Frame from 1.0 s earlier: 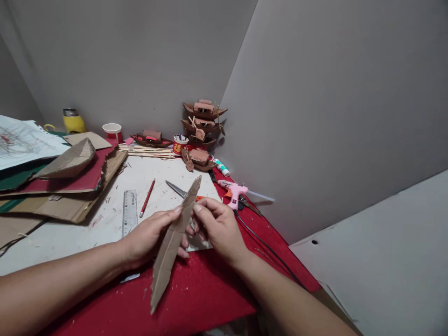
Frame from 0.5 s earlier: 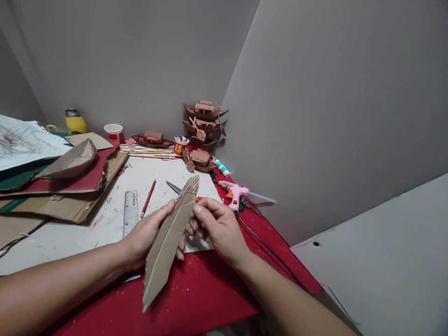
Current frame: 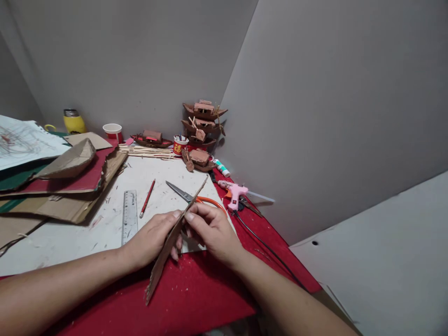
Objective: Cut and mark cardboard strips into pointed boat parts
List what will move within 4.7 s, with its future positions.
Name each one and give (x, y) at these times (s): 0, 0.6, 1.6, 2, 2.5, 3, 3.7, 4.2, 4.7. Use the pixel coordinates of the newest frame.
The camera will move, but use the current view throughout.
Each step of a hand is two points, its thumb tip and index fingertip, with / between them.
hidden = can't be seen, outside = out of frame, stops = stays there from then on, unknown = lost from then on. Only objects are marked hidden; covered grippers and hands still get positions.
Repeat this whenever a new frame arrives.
pointed cardboard strip: (173, 236) (176, 234) (181, 235) (186, 244) (181, 252) (182, 252) (183, 238) (185, 219) (188, 206)
left hand: (184, 210)/(186, 241) (185, 213)/(188, 236) (190, 218)/(199, 225) (192, 224)/(190, 240) (179, 234)/(184, 244) (188, 232)/(195, 233) (180, 211)/(184, 205) (189, 230)/(192, 232) (189, 226)/(189, 233)
right hand: (184, 214)/(188, 227) (185, 216)/(188, 229) (189, 220)/(194, 228) (187, 229)/(194, 237) (183, 233)/(187, 240) (183, 218)/(189, 227) (191, 200)/(196, 198) (199, 194)/(206, 201) (180, 218)/(175, 221)

